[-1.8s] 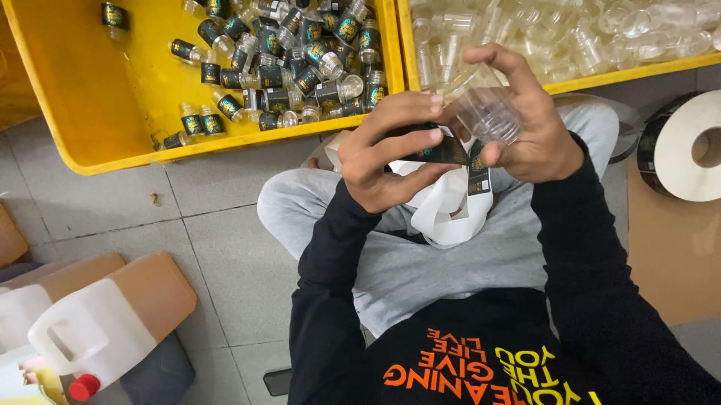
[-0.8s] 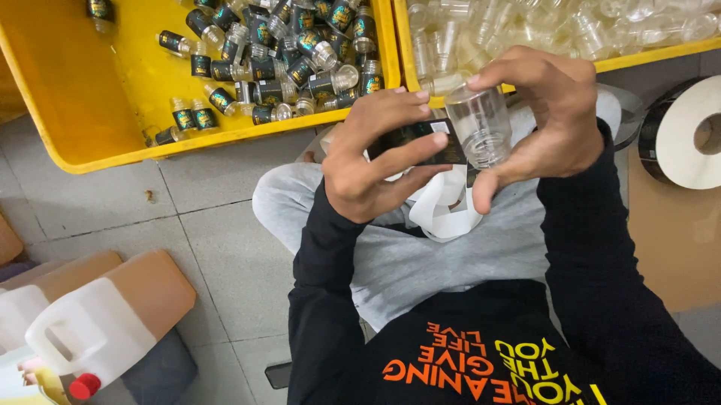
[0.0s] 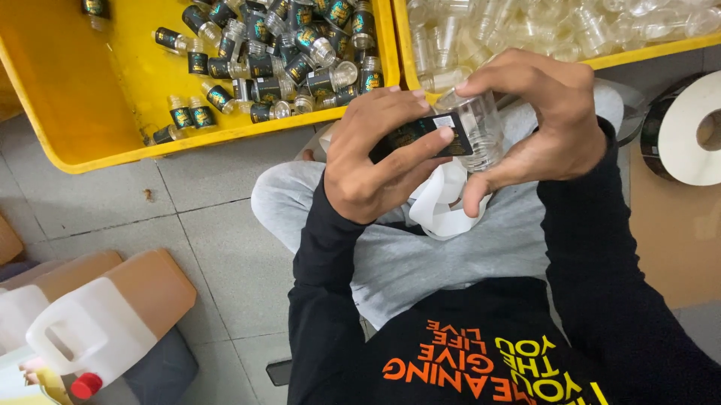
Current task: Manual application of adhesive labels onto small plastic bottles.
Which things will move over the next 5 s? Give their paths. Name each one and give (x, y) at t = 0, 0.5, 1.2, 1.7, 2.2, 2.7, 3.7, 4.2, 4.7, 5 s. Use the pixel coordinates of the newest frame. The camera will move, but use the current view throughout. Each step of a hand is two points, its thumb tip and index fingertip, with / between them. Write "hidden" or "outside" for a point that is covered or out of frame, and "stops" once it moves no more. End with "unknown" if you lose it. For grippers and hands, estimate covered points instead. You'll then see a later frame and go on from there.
small clear plastic bottle: (473, 129) (472, 133) (470, 129) (470, 134) (467, 154) (457, 126) (457, 106) (450, 109) (450, 109) (431, 93)
black adhesive label: (428, 135) (426, 137) (439, 140) (445, 142) (449, 160) (438, 134) (444, 108) (435, 110) (442, 106) (424, 92)
left hand: (447, 156)/(447, 133) (445, 154)/(447, 133) (448, 156)/(439, 139) (460, 180)/(444, 149) (447, 172)/(413, 148) (441, 145)/(422, 106) (442, 134)/(425, 94) (444, 130)/(426, 91) (446, 123)/(421, 94) (428, 102)/(406, 82)
right hand: (453, 213)/(467, 91) (453, 215)/(466, 93) (454, 211)/(467, 90) (459, 217)/(467, 95) (465, 241)/(463, 117) (452, 176)/(451, 66) (461, 128)/(431, 58) (454, 88)/(423, 69) (460, 89)/(449, 84) (455, 111)/(443, 36)

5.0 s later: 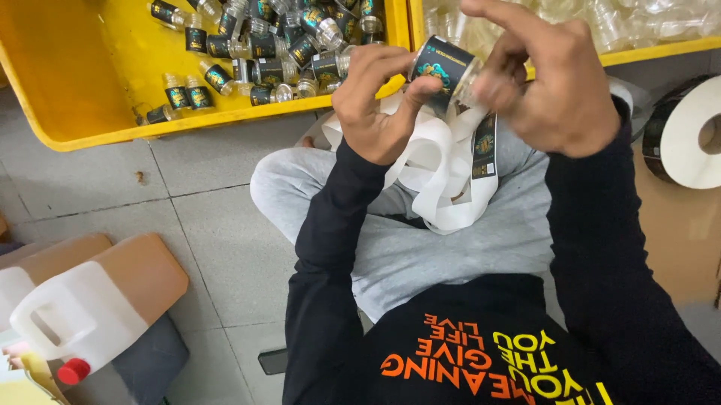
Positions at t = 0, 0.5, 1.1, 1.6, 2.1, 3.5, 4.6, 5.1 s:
small clear plastic bottle: (447, 73) (461, 66) (457, 70) (453, 92) (451, 89) hidden hidden hidden
black adhesive label: (440, 72) (450, 64) (445, 70) (441, 95) (439, 93) hidden hidden hidden
black adhesive label: (484, 149) (484, 149) (484, 149) (484, 149) (484, 149) (514, 127) (552, 102) (544, 99)
long white label backing strip: (446, 175) (446, 175) (446, 175) (446, 175) (446, 175) (448, 163) (515, 185) (505, 188)
left hand: (443, 83)/(421, 61) (457, 97)/(423, 60) (459, 97)/(425, 71) (463, 113)/(416, 102) (457, 117)/(448, 60) (370, 43)/(358, 29) (508, 152)/(516, 141) (501, 158)/(511, 145)
right hand: (474, 93)/(463, 13) (466, 88)/(461, 31) (486, 36)/(495, 82) (479, 43)/(481, 67) (461, 34)/(480, 95) (520, 124)/(532, 109) (526, 155)/(537, 130) (535, 156)/(533, 137)

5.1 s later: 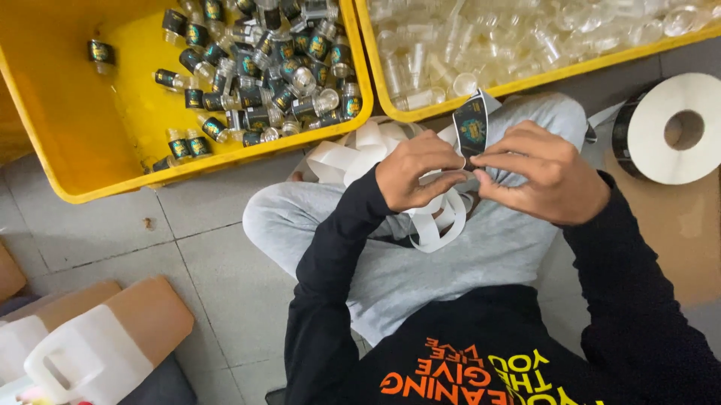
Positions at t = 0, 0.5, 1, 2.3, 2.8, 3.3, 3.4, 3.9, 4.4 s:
black adhesive label: (471, 128) (468, 131) (466, 135) (449, 120) (446, 122) (441, 120) (441, 118) (452, 120) (483, 131)
long white label backing strip: (435, 202) (435, 208) (434, 211) (425, 212) (425, 216) (427, 215) (427, 215) (429, 209) (433, 205)
left hand: (456, 181)/(460, 169) (451, 182)/(456, 172) (444, 185)/(459, 176) (455, 166)/(460, 160) (450, 172)/(458, 163) (451, 168)/(459, 157) (450, 170)/(459, 157) (442, 170)/(457, 151) (424, 182)/(446, 160)
right hand: (485, 176)/(479, 160) (477, 186)/(472, 170) (481, 187)/(476, 171) (480, 171)/(474, 150) (475, 180)/(468, 157) (467, 155)/(462, 149) (468, 154)/(462, 149) (486, 148)/(472, 142) (498, 166)/(485, 132)

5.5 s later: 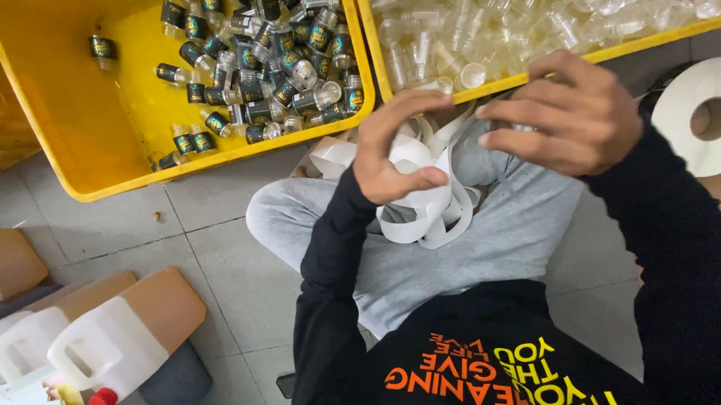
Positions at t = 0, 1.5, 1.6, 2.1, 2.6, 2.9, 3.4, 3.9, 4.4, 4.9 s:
small clear plastic bottle: hidden hidden outside (461, 8) (445, 29) (429, 51) (428, 63) (434, 117) (439, 122) (434, 129)
black adhesive label: (451, 116) (391, 121) (389, 124) (392, 128) (371, 126) (376, 128) (375, 142) (381, 164) (395, 141) (394, 138)
left hand: (451, 179)/(446, 104) (384, 161)/(375, 96) (384, 159)/(376, 95) (386, 157)/(375, 91) (377, 157)/(356, 94) (385, 161)/(359, 100) (386, 177)/(356, 116) (398, 189)/(378, 149) (409, 157)/(403, 138) (411, 154)/(405, 135)
right hand: (500, 135)/(491, 133) outside outside (445, 24)/outside unknown

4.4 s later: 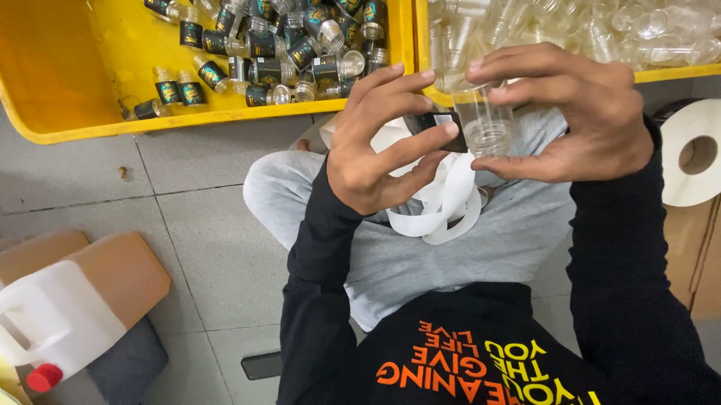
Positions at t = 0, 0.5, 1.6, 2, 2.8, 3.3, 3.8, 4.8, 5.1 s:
small clear plastic bottle: (483, 117) (477, 123) (469, 130) (459, 139) (451, 138) (453, 124) (448, 114) (443, 118) (441, 116)
black adhesive label: (436, 130) (435, 127) (438, 131) (422, 145) (428, 134) (433, 120) (430, 123) (431, 122) (425, 121)
left hand: (443, 149)/(452, 128) (446, 147)/(455, 126) (460, 155)/(444, 132) (439, 133)/(420, 115) (448, 151)/(436, 98) (443, 149)/(436, 87) (439, 130)/(435, 78) (451, 144)/(448, 88) (444, 133)/(444, 87)
right hand: (482, 164)/(496, 99) (478, 167)/(490, 108) (468, 173)/(472, 115) (465, 189)/(465, 108) (474, 180)/(473, 102) (482, 142)/(456, 82) (464, 134)/(471, 90) (448, 96)/(477, 92) (450, 115)/(481, 96)

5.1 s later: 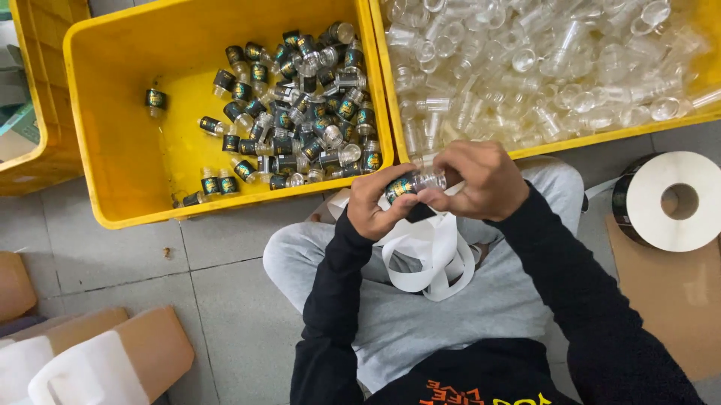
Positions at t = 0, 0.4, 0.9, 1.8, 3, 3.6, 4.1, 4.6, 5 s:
small clear plastic bottle: (415, 187) (416, 185) (416, 182) (408, 172) hidden hidden hidden hidden hidden
black adhesive label: (403, 191) (407, 187) (410, 184) (402, 174) hidden hidden hidden hidden hidden
long white label backing strip: (428, 253) (428, 253) (428, 253) (428, 253) (428, 253) (452, 226) (439, 223) (433, 222) (425, 229)
left hand: (418, 198)/(415, 168) (428, 206)/(422, 165) (431, 194)/(418, 157) (424, 188)/(410, 151) (336, 153)/(322, 124) (469, 227)/(465, 218) (441, 232)/(454, 215) (359, 242)/(380, 230) (345, 240)/(349, 238)
right hand: (417, 184)/(440, 171) (422, 175)/(452, 180) (422, 158)/(456, 188) (418, 145)/(456, 187) (474, 215)/(452, 195) (498, 178)/(497, 176) (512, 183)/(502, 173) (618, 164)/(633, 160) (623, 186)/(633, 162)

